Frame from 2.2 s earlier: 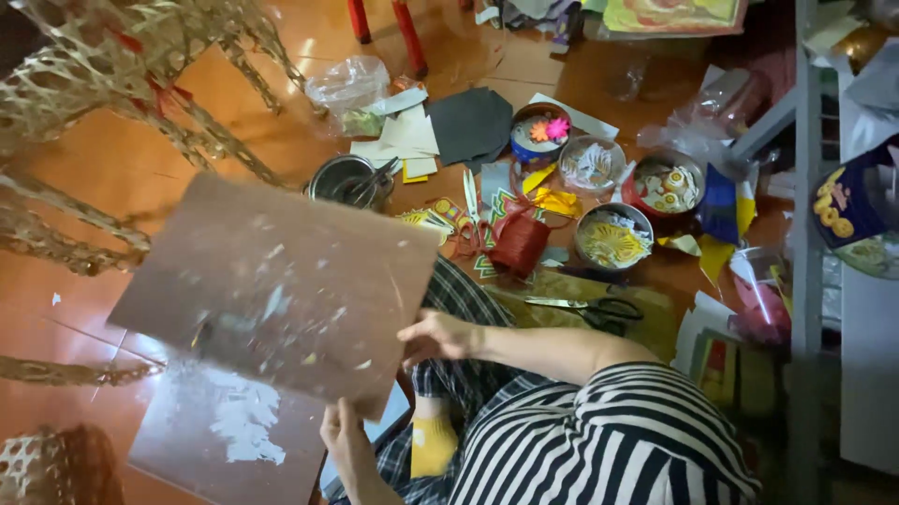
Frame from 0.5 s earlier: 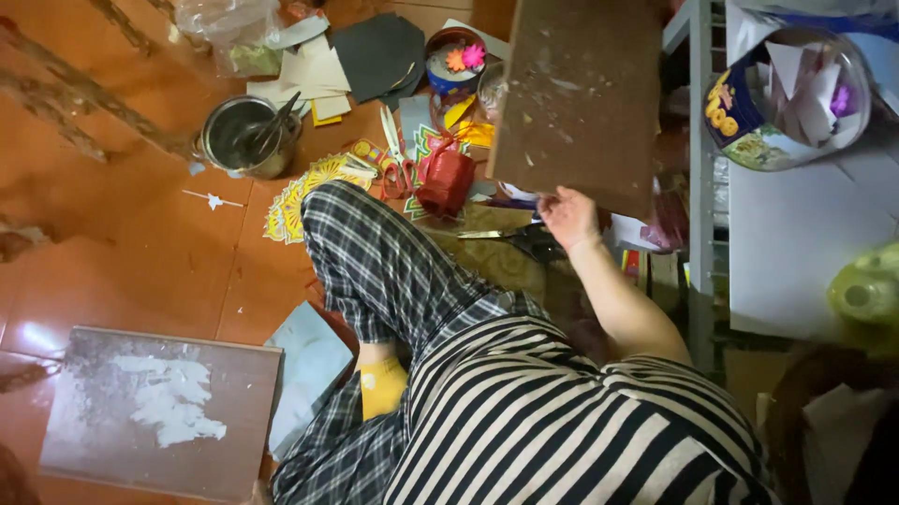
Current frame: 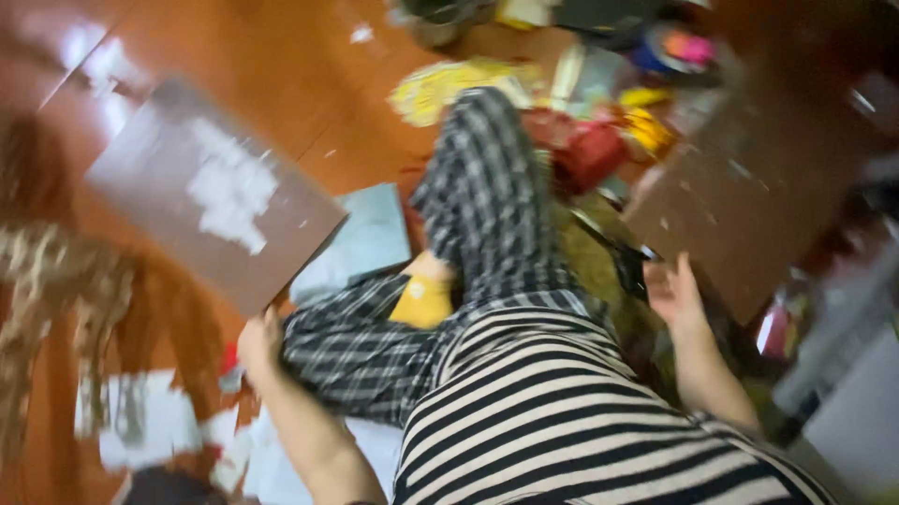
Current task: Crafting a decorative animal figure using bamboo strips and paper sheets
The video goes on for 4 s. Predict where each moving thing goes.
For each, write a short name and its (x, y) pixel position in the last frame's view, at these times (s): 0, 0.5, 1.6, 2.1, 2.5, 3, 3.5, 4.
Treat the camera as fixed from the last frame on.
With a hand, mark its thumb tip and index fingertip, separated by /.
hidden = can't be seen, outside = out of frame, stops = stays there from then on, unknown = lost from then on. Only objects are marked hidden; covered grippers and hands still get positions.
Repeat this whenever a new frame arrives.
brown speckled wooden board: (751, 175) (645, 182) stops
wooden board with white patch: (215, 196) (180, 216) (218, 115) (233, 166) (198, 192) stops
stack of blue-grey paper sheets: (358, 241) (358, 241) (303, 232) (223, 250) (158, 225) (136, 240) (84, 221) outside
metal glue pot with brushes: (442, 14) (442, 14) (442, 14) (442, 14) (442, 14) (442, 14) (425, 6) (363, 10)
left hand: (270, 315)/(270, 314) (232, 312)/(218, 318) (292, 256)/(267, 259) (265, 308)/(260, 299) (225, 273)/(221, 271) (224, 279)/(222, 280) (225, 294)/(214, 284) (221, 305)/(191, 312)
right hand: (681, 249)/(652, 263) (380, 198)/(375, 203) (339, 131)/(344, 86) (349, 127)/(329, 90) (291, 124)/(308, 151) (381, 78)/(386, 84) (466, 30)/(458, 24) (407, 45)/(415, 46)

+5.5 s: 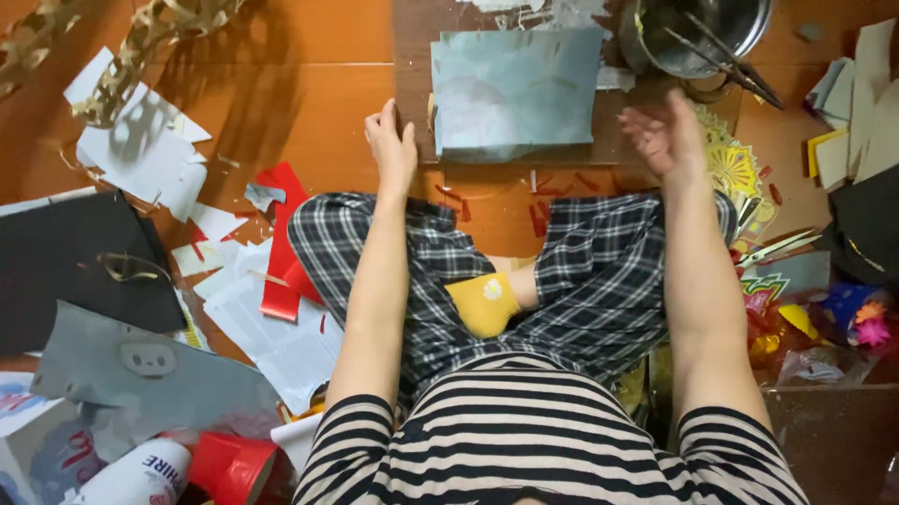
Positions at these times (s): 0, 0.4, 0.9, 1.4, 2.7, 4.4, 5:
stack of blue-grey paper sheets: (514, 91) (474, 189) (431, 304) (407, 338) (262, 431) stops
white printed paper sheets: (274, 325) (274, 325) (274, 325) (274, 325) (274, 325) (191, 435) (147, 454)
left hand: (411, 127)/(396, 102) (423, 170)/(417, 171) (429, 222)/(419, 204) (480, 264)/(487, 258) (432, 236)/(438, 246) (190, 420)/(192, 424) (172, 384)/(172, 377)
right hand: (674, 91)/(645, 96) (477, 227)/(468, 200) (522, 216)/(528, 239) (521, 176)/(527, 160) (457, 238)/(452, 217) (400, 236)/(395, 228) (402, 245)/(394, 236)

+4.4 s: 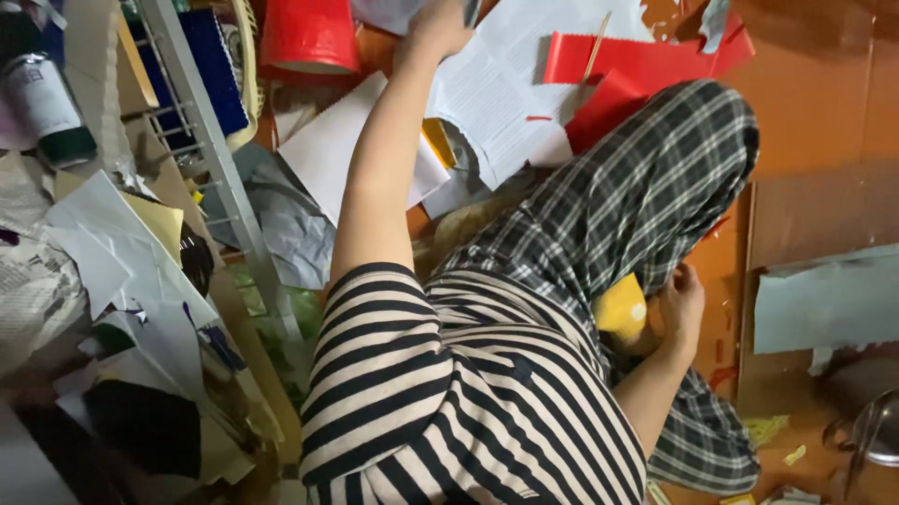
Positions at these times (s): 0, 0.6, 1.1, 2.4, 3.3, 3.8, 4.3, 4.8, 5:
white printed paper sheets: (520, 77) (558, 55) (594, 43) (594, 43) (594, 43) (594, 43) (594, 43) (594, 43) hidden
left hand: (460, 37)/(446, 34) (502, 15)/(501, 10) (508, 171)/(483, 138) (541, 169)/(551, 132) (523, 174)/(534, 145) (552, 164)/(561, 145) (673, 247)/(667, 252) (648, 263)/(650, 254) (665, 328)/(672, 331)
right hand: (666, 269)/(669, 261) (658, 272)/(662, 261) (656, 267)/(662, 258) (693, 273)/(692, 264) (625, 262)/(627, 249) (650, 303)/(663, 299) (527, 292)/(508, 244) (684, 363)/(698, 359) (667, 433)/(682, 436)

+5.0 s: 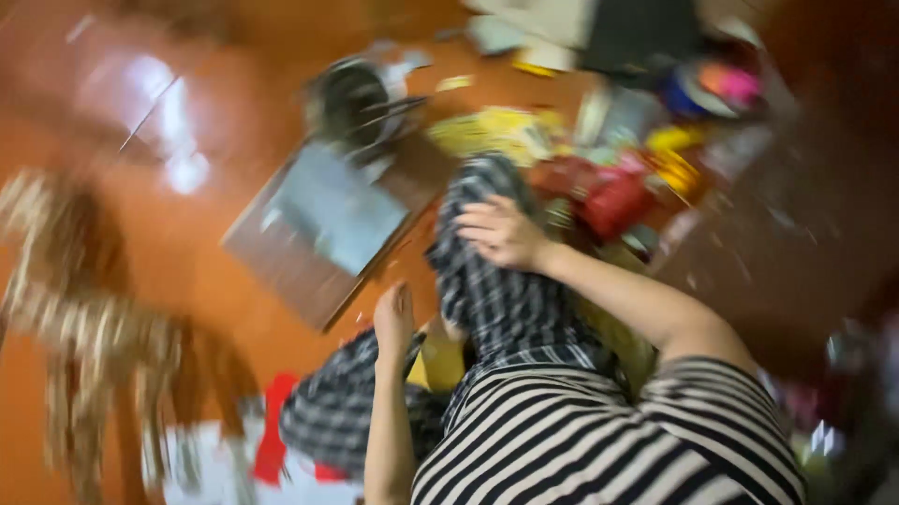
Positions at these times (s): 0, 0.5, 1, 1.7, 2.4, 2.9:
yellow and red decorative paper packet: hidden hidden outside outside (884, 205) (884, 205)
left hand: (410, 291)/(407, 282) (527, 255)/(527, 232) (523, 259)/(524, 235) (519, 254)/(519, 231) (517, 248)/(520, 225) (525, 242)/(524, 221)
right hand: (464, 243)/(456, 232) (573, 207)/(568, 213) (766, 116)/(756, 117) outside (762, 203)/(750, 197) outside

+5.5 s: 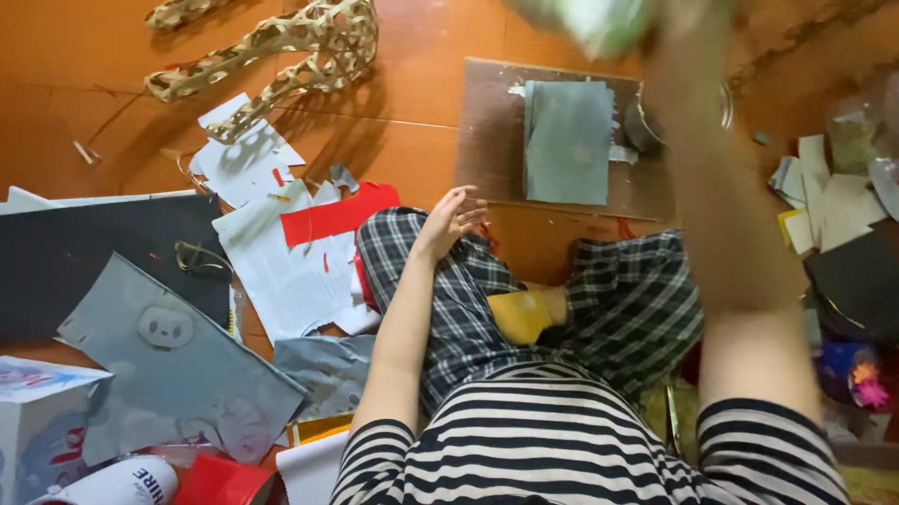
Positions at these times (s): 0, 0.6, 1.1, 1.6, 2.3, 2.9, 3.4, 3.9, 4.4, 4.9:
green and blue cartoon wrapping paper: (590, 21) (473, 87) (489, 91) (493, 90) (495, 102) (515, 100) (492, 58) (470, 92) (469, 85) (494, 69)
woven bamboo animal frame: (323, 35) (323, 35) (323, 35) outside outside outside stops
left hand: (460, 191)/(471, 186) (471, 183)/(442, 160) (421, 109)/(397, 94) (316, 36)/(277, 4) (244, 35)/(226, 18) (449, 154)/(445, 147) (385, 123)/(411, 124) (401, 167)/(386, 153) (410, 166)/(387, 141) (434, 143)/(407, 114)
right hand: (621, 36)/(611, 10) (510, 191)/(511, 201) (547, 170)/(564, 158) (553, 164)/(571, 159) (554, 171)/(572, 168) (556, 170)/(577, 166) (424, 153)/(428, 128) (546, 164)/(566, 163) (533, 160)/(540, 155) (582, 134)/(601, 112)

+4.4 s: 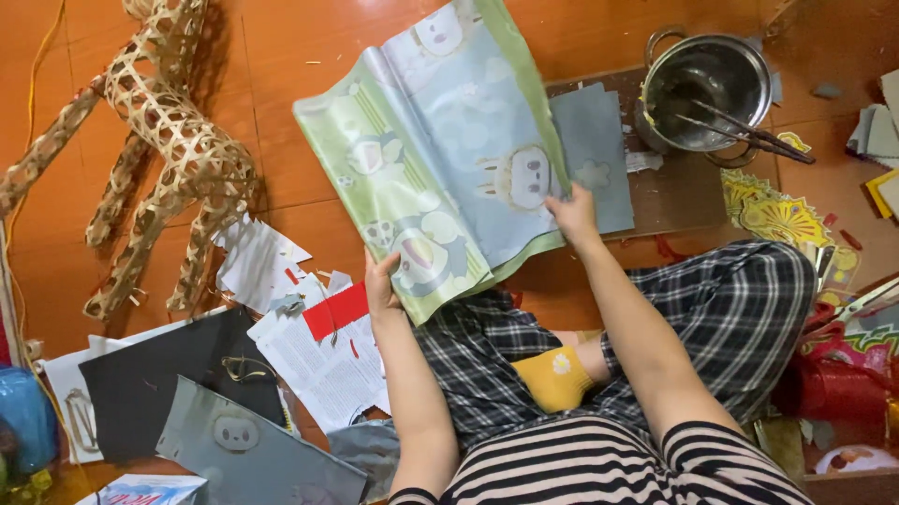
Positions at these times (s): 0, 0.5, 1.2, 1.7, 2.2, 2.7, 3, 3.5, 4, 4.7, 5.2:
green and blue cartoon wrapping paper: (435, 154) (461, 127) (478, 129) (462, 108) (454, 147) (435, 112) (473, 128) (408, 165) (445, 141) (447, 141) (438, 144)
red-handled scissors: (850, 309) (850, 309) (850, 309) (850, 309) (850, 309) (850, 309) (832, 313) (687, 294) (527, 273) (456, 244) (453, 241)
left hand: (404, 252)/(373, 228) (423, 214)/(386, 189) (413, 208)/(416, 209) (360, 237)/(351, 226) (356, 245)/(345, 238) (415, 236)/(410, 229) (434, 242)/(432, 236) (390, 250)/(389, 245) (355, 241)/(328, 243) (354, 249)/(336, 248) (341, 249)/(338, 252)
right hand: (541, 201)/(549, 189) (594, 154)/(614, 120) (430, 232)/(441, 211) (393, 267)/(384, 258) (551, 203)/(577, 171) (681, 277)/(686, 257) (800, 310)/(780, 310) (791, 269)/(808, 276) (546, 273)/(546, 239) (487, 256)/(484, 228) (485, 254)/(481, 225)

